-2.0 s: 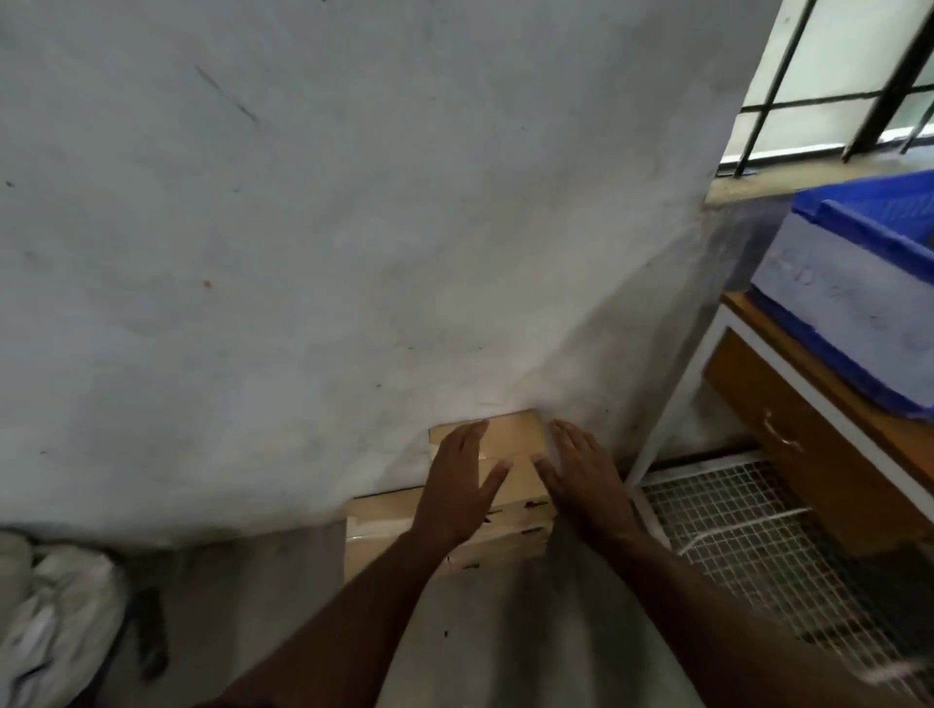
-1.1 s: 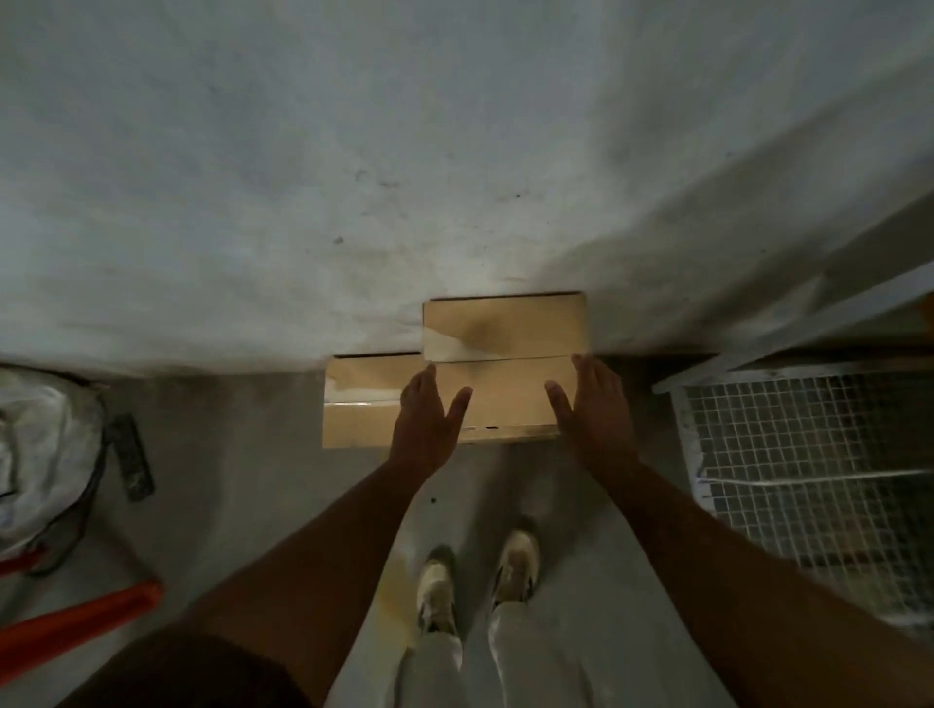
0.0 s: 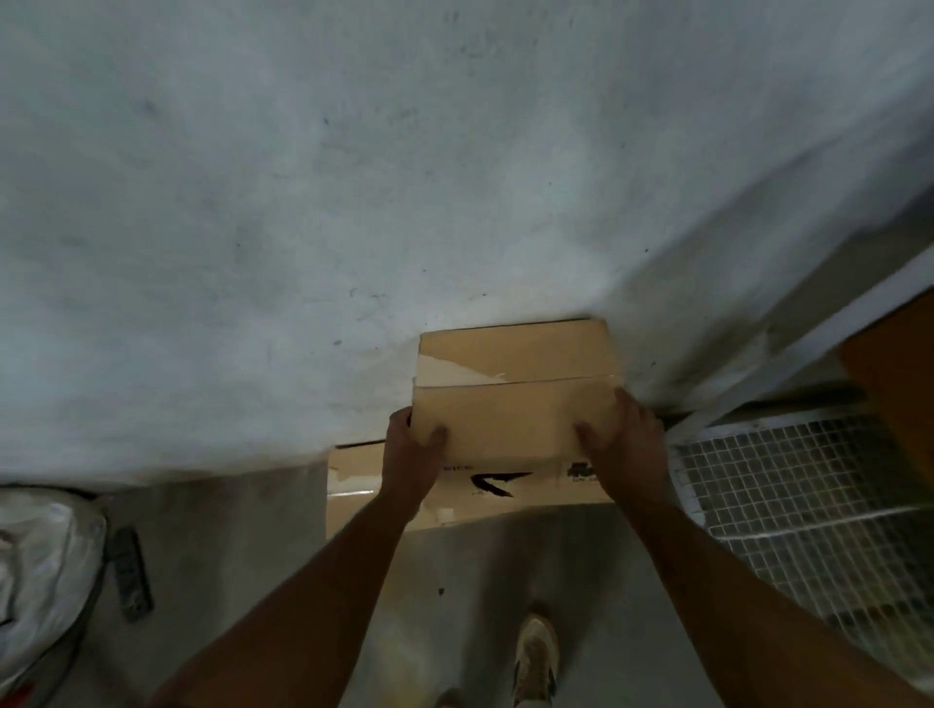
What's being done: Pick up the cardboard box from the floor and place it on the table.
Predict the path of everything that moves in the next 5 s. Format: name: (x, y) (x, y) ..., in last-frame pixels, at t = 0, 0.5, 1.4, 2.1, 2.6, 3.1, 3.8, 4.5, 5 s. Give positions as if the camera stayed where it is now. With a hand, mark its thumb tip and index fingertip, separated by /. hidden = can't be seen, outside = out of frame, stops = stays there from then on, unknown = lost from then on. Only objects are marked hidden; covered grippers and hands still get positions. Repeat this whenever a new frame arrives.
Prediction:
torn PICO cardboard box: (515, 412) (606, 499) hidden hidden hidden hidden hidden hidden hidden
left hand: (444, 420)/(418, 408) (423, 463)/(389, 395) unknown
right hand: (575, 423)/(619, 392) (869, 587)/outside unknown

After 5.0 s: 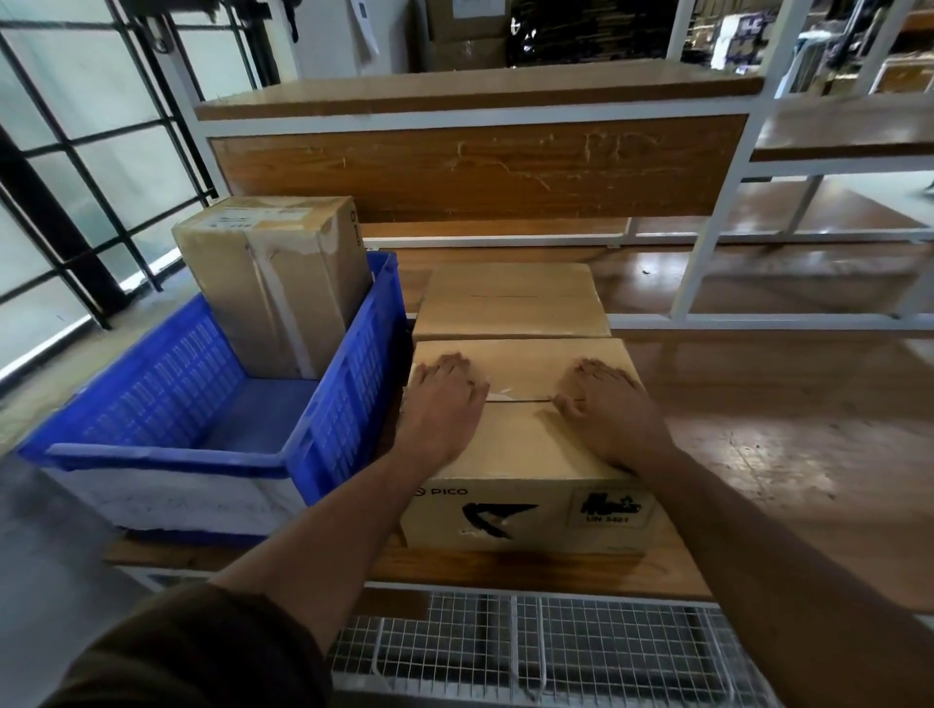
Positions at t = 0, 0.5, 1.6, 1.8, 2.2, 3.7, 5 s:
torn PICO cardboard box: (525, 438) (521, 439) (518, 430) (518, 423) (518, 423) (516, 421) (529, 443)
left hand: (484, 377)/(465, 354) (452, 371)/(416, 398) (497, 409)/(438, 329) (500, 365)/(477, 347) (496, 368)/(485, 326) (477, 414)/(434, 345) (408, 465)/(364, 415)
right hand: (556, 392)/(578, 361) (589, 389)/(613, 389) (560, 394)/(583, 357) (524, 374)/(531, 362) (521, 373)/(524, 339) (561, 410)/(601, 364) (633, 419)/(719, 353)

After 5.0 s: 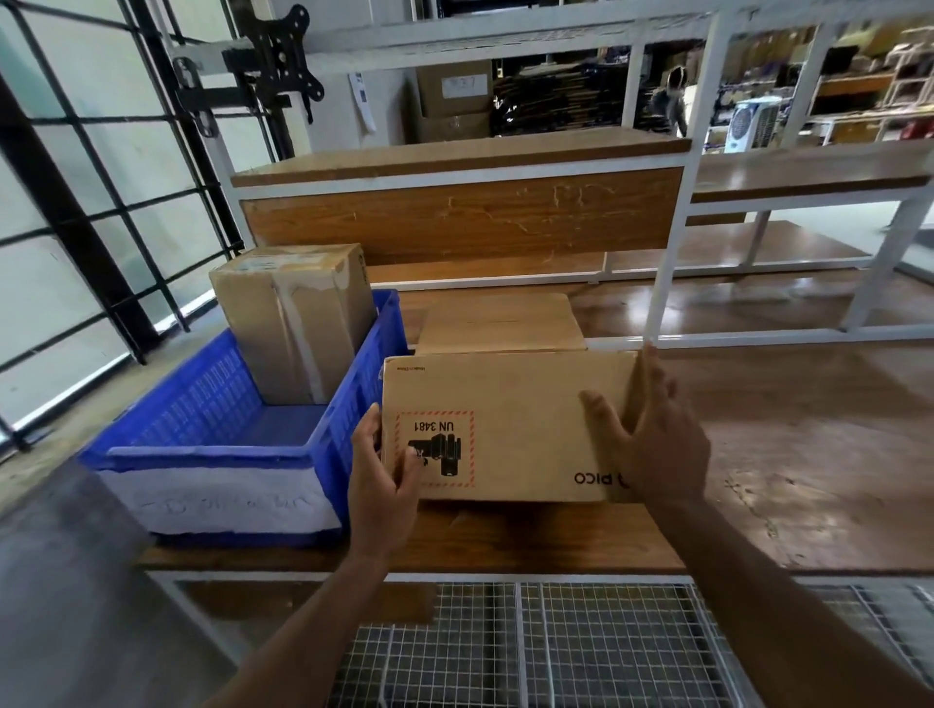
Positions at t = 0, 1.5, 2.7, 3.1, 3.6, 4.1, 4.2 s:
torn PICO cardboard box: (514, 426) (519, 451) stops
left hand: (414, 447)/(377, 406) (496, 427)/(482, 406) (493, 410)/(468, 374) (505, 406)/(504, 374) (480, 393)/(454, 365) (466, 390)/(410, 370) (465, 392)/(407, 362)
right hand: (593, 396)/(655, 340) (532, 418)/(532, 409) (540, 401)/(560, 373) (509, 407)/(511, 375) (543, 393)/(559, 375) (564, 387)/(588, 381) (565, 388)/(593, 369)

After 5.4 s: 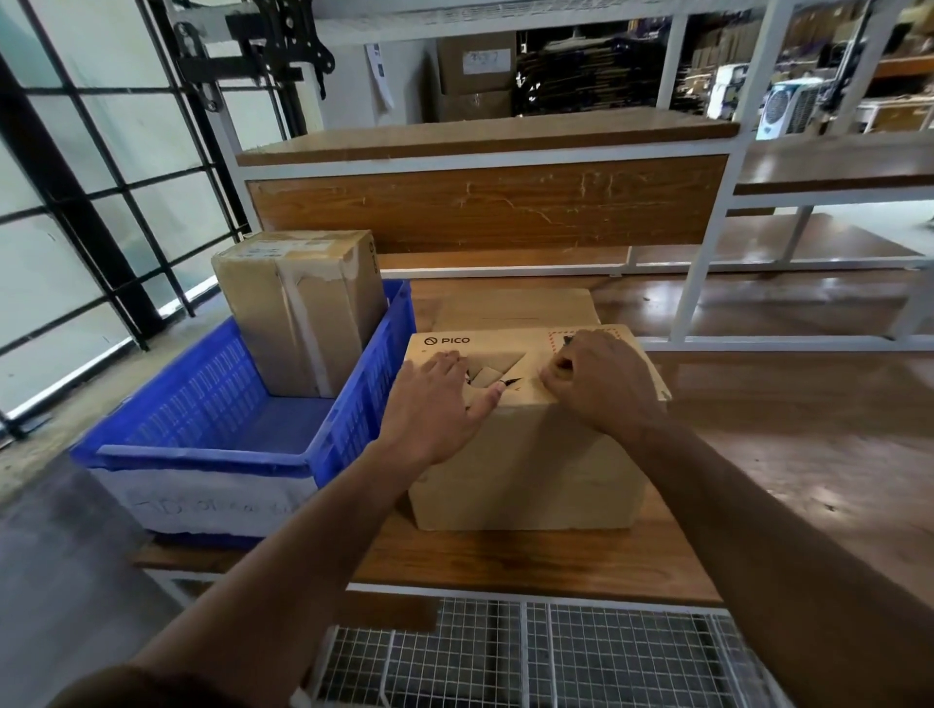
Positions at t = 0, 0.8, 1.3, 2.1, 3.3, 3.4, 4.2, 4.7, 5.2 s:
left hand: (499, 380)/(468, 352) (483, 369)/(461, 334) (466, 362)/(451, 360) (473, 422)/(437, 358) (482, 426)/(413, 378) (486, 394)/(398, 326) (497, 371)/(474, 334) (496, 372)/(473, 337) (468, 460)/(430, 433)
right hand: (542, 364)/(561, 367) (563, 358)/(572, 339) (586, 358)/(589, 358) (597, 432)/(667, 393) (519, 396)/(527, 328) (535, 382)/(560, 313) (551, 367)/(568, 331) (552, 364)/(568, 332) (596, 445)/(622, 404)

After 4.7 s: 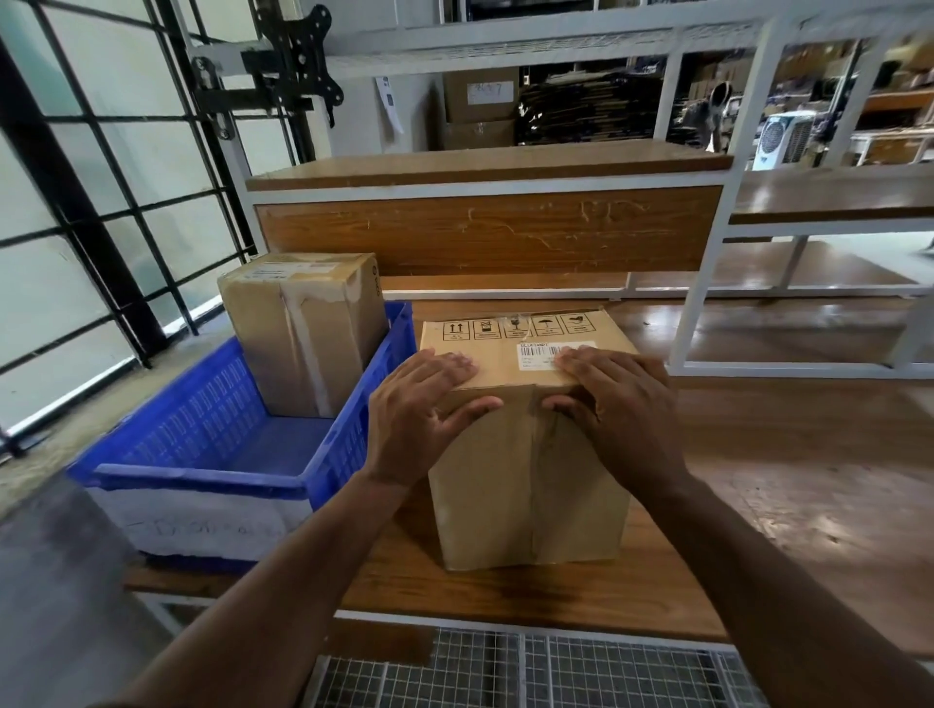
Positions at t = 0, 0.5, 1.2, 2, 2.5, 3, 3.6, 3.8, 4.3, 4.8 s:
torn PICO cardboard box: (528, 435) (533, 439) (519, 447) (510, 442) (504, 438) (499, 434) (497, 428) (497, 428) (497, 431) (498, 446)
left hand: (494, 397)/(471, 362) (465, 485)/(427, 457) (390, 410)/(388, 401) unknown
right hand: (549, 390)/(565, 358) (593, 472)/(619, 431) (658, 424)/(609, 434) unknown

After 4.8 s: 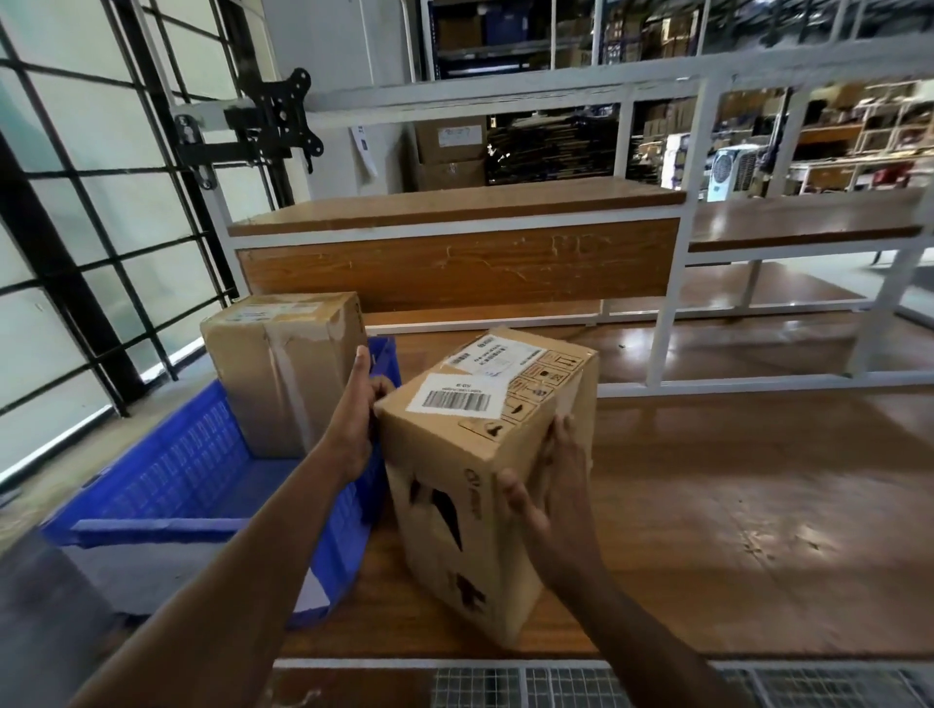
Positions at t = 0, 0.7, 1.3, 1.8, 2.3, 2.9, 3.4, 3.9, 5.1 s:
torn PICO cardboard box: (489, 474) (512, 472) (517, 469) (446, 346) (206, 306) (207, 407) (210, 422) (182, 448) (182, 448)
left hand: (367, 343)/(392, 399) (506, 440)/(480, 442) (410, 388)/(410, 379) (327, 289)/(280, 263) (128, 283)/(32, 226) (170, 401)/(120, 356) (197, 418)/(136, 351) (191, 406)/(131, 350) outside
right hand: (500, 479)/(560, 407) (609, 407)/(636, 386) (552, 467)/(622, 413) (507, 310)/(578, 251) (266, 308)/(332, 216) (254, 407)/(283, 322) (261, 428)/(277, 348) (234, 414)/(262, 340) outside

